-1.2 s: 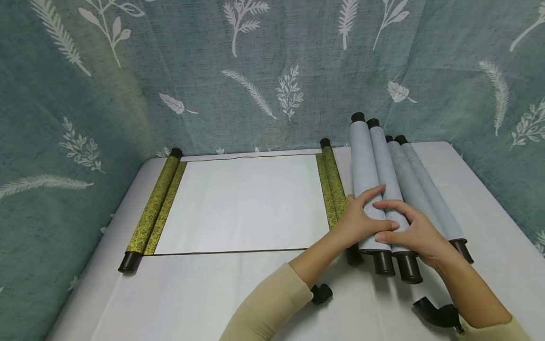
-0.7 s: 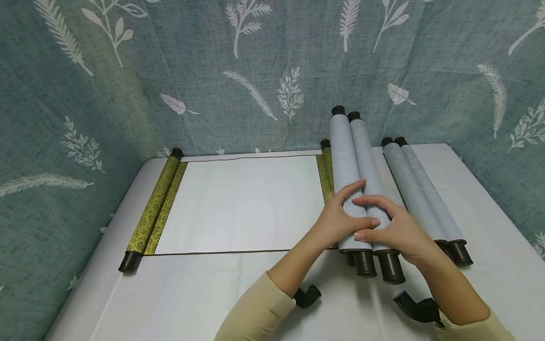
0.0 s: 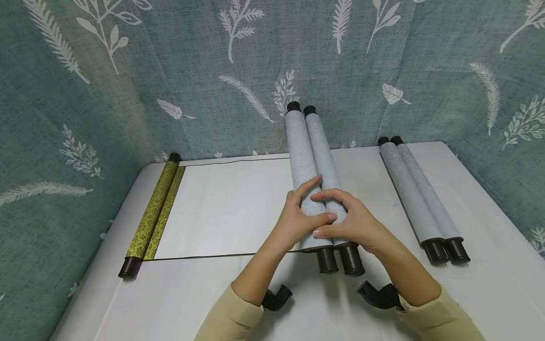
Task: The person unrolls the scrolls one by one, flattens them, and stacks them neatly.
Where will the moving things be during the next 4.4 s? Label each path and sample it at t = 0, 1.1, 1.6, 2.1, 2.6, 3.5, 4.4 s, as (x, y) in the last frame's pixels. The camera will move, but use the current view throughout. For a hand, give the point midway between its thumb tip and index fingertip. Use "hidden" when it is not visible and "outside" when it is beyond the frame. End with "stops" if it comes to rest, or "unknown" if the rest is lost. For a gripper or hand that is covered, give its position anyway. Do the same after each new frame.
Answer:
light blue scroll with dark roller ends: (312, 176) (290, 180) stops
left hand: (321, 194) (284, 195) (277, 197) (278, 197) (271, 196) (262, 192) (257, 194)
right hand: (305, 214) (297, 197) (299, 198) (300, 197) (308, 192) (316, 184) (319, 183)

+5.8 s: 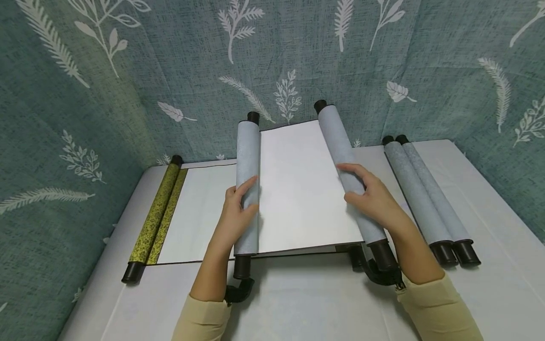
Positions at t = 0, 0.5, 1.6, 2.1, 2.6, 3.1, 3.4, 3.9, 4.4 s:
left hand: (250, 190) (248, 194) (240, 195) (240, 194) (235, 199) (227, 196) (232, 200) (221, 198) (222, 198)
right hand: (335, 179) (337, 181) (347, 178) (342, 183) (342, 184) (348, 182) (348, 183) (358, 177) (353, 181)

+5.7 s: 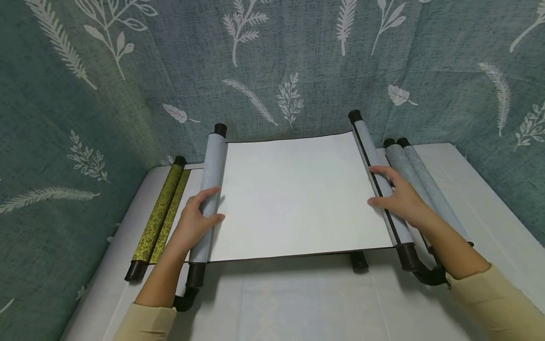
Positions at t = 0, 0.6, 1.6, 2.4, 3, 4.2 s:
light blue scroll with dark roller ends: (294, 193) (293, 196) (289, 198) (287, 198) (284, 198) (272, 202)
left hand: (214, 200) (208, 200) (198, 204) (180, 199) (176, 202) (169, 203)
right hand: (362, 183) (365, 184) (374, 184) (382, 181) (378, 179) (351, 189)

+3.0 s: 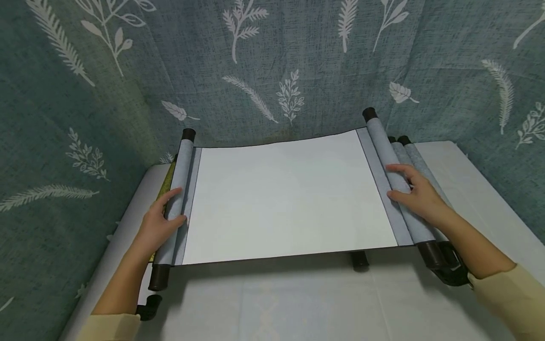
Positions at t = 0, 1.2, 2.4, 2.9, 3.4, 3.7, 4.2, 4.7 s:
light blue scroll with dark roller ends: (284, 196) (272, 200) stops
left hand: (176, 200) (169, 201) (175, 210) (180, 196) (195, 185) (206, 181) (227, 176) (258, 178)
right hand: (379, 178) (351, 187) (359, 189) (376, 182) (398, 184) (410, 185) (416, 191) (411, 195)

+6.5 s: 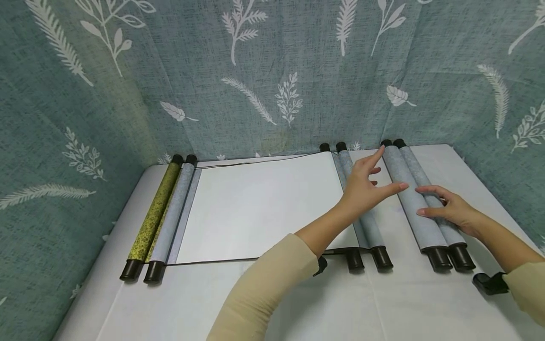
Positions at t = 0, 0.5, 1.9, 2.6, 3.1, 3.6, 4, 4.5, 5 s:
light blue scroll with dark roller ends: (418, 193) (418, 193) (411, 198) (404, 194) (391, 193) (379, 191) (365, 195) (340, 203) (331, 205)
left hand: (385, 164) (406, 175) unknown
right hand: (404, 199) (404, 198) (402, 206) (392, 203) (380, 202) (366, 201) (353, 206) (329, 210) (325, 210)

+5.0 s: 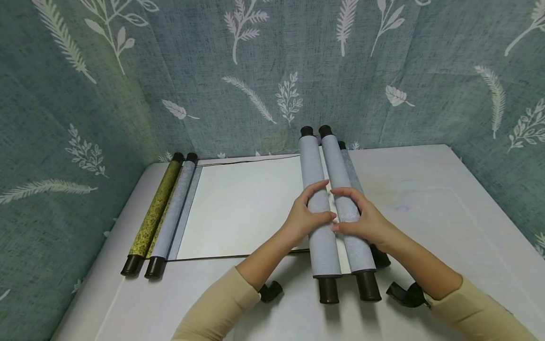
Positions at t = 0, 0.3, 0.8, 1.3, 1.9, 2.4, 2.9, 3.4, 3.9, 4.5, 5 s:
light blue scroll with dark roller ends: (330, 202) (326, 203) (323, 204) (323, 206) (318, 208) (316, 209) (315, 210) (315, 209) (314, 211) stops
left hand: (325, 196) (314, 196) (312, 195) (302, 198) (295, 199) (285, 199) (284, 199) (273, 198) (271, 199) (258, 199) (259, 200)
right hand: (325, 208) (329, 208) (321, 204) (331, 203) (328, 205) (336, 202) (337, 201) (344, 201) (344, 201) (352, 199) (354, 197)

